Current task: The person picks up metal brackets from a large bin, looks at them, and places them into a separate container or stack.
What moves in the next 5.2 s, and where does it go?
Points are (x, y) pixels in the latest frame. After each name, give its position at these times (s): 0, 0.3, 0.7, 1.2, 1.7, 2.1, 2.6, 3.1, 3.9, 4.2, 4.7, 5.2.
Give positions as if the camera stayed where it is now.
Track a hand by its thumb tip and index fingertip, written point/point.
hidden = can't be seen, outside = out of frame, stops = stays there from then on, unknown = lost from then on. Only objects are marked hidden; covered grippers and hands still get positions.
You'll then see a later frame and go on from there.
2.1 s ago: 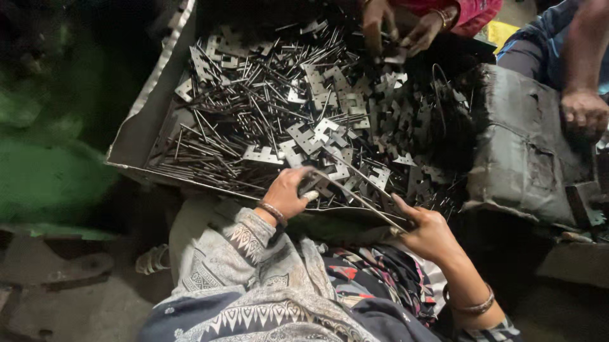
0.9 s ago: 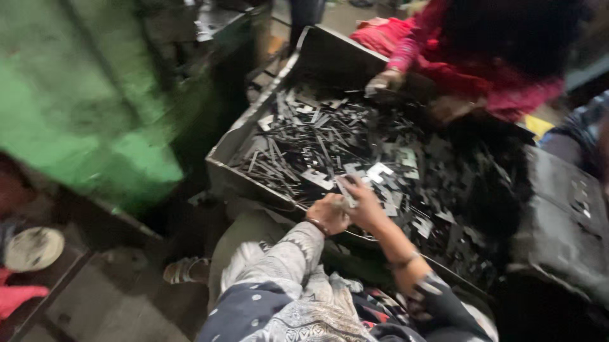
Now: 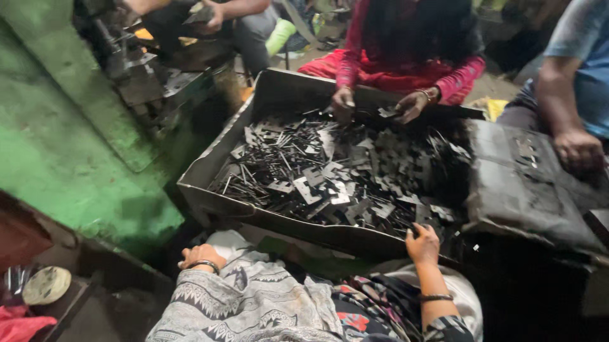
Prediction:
left hand: (219, 259)/(209, 254) (213, 246)/(208, 241) (286, 218)/(281, 209) (411, 253)/(411, 241) (438, 263)/(440, 252) (436, 261)/(440, 253) (437, 261)/(443, 253) (392, 229)/(398, 220) (324, 218)/(328, 200) (168, 200)/(149, 195) (227, 233)/(230, 233) (160, 208)/(162, 206)
right hand: (409, 227)/(415, 219) (400, 223)/(409, 220) (379, 239)/(390, 239) (393, 251)/(390, 251) (388, 235)/(385, 235) (395, 239)/(389, 238) (386, 249)/(384, 245) (386, 268)/(392, 264) (391, 266)/(389, 252) (391, 262)/(398, 252) (390, 256)/(397, 247) (396, 263)/(402, 250)

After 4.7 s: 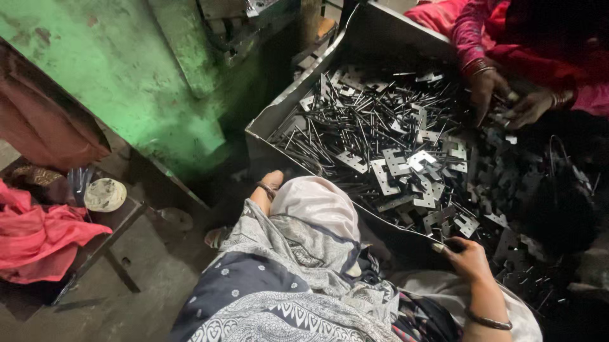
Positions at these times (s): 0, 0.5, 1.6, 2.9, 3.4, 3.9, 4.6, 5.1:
hooked metal rod: hidden (243, 123) (290, 177) stops
notched steel hinge leaf: hidden hidden (390, 220) (383, 197) (363, 192) (393, 225) outside outside
dark notched hinge leaf: hidden hidden hidden hidden (478, 236) (508, 274) outside outside
left hand: (286, 171)/(288, 173) (237, 129)/(239, 128) (368, 232)/(390, 215) (390, 194)/(389, 185) (343, 161)/(369, 163) (380, 193)/(396, 194) (412, 254)/(425, 236) (422, 230)/(427, 223)
right hand: (436, 246)/(445, 241) (440, 254)/(449, 245) (503, 269)/(511, 260) (578, 275)/(549, 269) (491, 248)/(486, 231) (491, 289)/(499, 269) outside (521, 285)/(549, 283)

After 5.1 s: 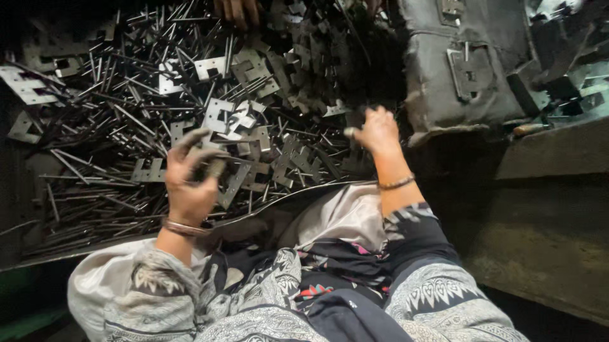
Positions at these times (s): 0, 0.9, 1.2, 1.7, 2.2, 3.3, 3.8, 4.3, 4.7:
notched steel hinge leaf: hidden (188, 178) (149, 167) (211, 190) (455, 55) (455, 70) stops
dark notched hinge leaf: hidden (318, 123) (295, 136) (228, 198) (467, 52) (453, 67) (453, 67) (453, 67) hidden
shiny notched hinge leaf: (218, 118) (218, 118) (218, 118) (218, 118) (218, 118) (207, 141) (181, 137) (289, 136) (342, 89)
dark notched hinge leaf: hidden hidden hidden hidden hidden (335, 120) (335, 114) (299, 144) (350, 94)
notched steel hinge leaf: (149, 171) (149, 171) (149, 171) (149, 171) (149, 171) (149, 171) (149, 171) (149, 171) (135, 172)
left hand: (224, 163)/(220, 154) (196, 179)/(203, 169) (147, 152)/(151, 141) (221, 171)/(239, 162) (219, 149)/(198, 136) (202, 148)/(209, 136) (191, 130)/(202, 126) (246, 165)/(235, 151) (186, 199)/(152, 192)
right hand: (355, 130)/(369, 114) (338, 123)/(333, 106) (310, 137)/(305, 117) (255, 216)/(239, 181) (456, 65)/(471, 44) (340, 120)/(338, 118) (332, 125)/(328, 99) (307, 158)/(296, 136) (363, 110)/(358, 82)

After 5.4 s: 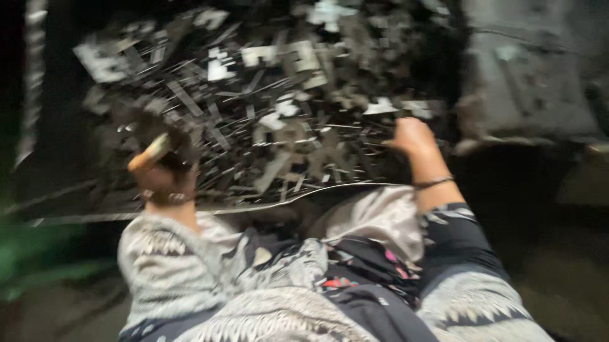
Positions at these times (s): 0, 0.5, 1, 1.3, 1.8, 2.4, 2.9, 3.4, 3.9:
notched steel hinge leaf: (167, 143) (160, 156) stops
notched steel hinge leaf: hidden (257, 135) (290, 164) (402, 103) (515, 95) hidden hidden hidden hidden
dark notched hinge leaf: hidden (385, 119) (303, 175) (410, 106) (527, 95) hidden hidden hidden hidden
notched steel hinge leaf: hidden hidden hidden hidden (295, 175) (261, 160) (171, 170) (152, 148) (311, 163)
dark notched hinge leaf: hidden hidden hidden hidden hidden (411, 101) (370, 131) (330, 161) (323, 179)
left hand: (169, 138)/(164, 126) (259, 151)/(253, 140) (293, 157)/(301, 152) (295, 196)/(280, 171) (279, 185)/(285, 172) (250, 164)/(249, 155) (152, 159)/(183, 153) (157, 148)/(136, 112) (312, 159)/(319, 155)
right hand: (385, 146)/(399, 132) (407, 124)/(418, 108) (309, 189)/(308, 157) (420, 132)/(416, 115) (437, 113)/(431, 94) (418, 102)/(420, 95) (299, 166)/(289, 140) (339, 173)/(336, 162) (325, 196)/(317, 166)

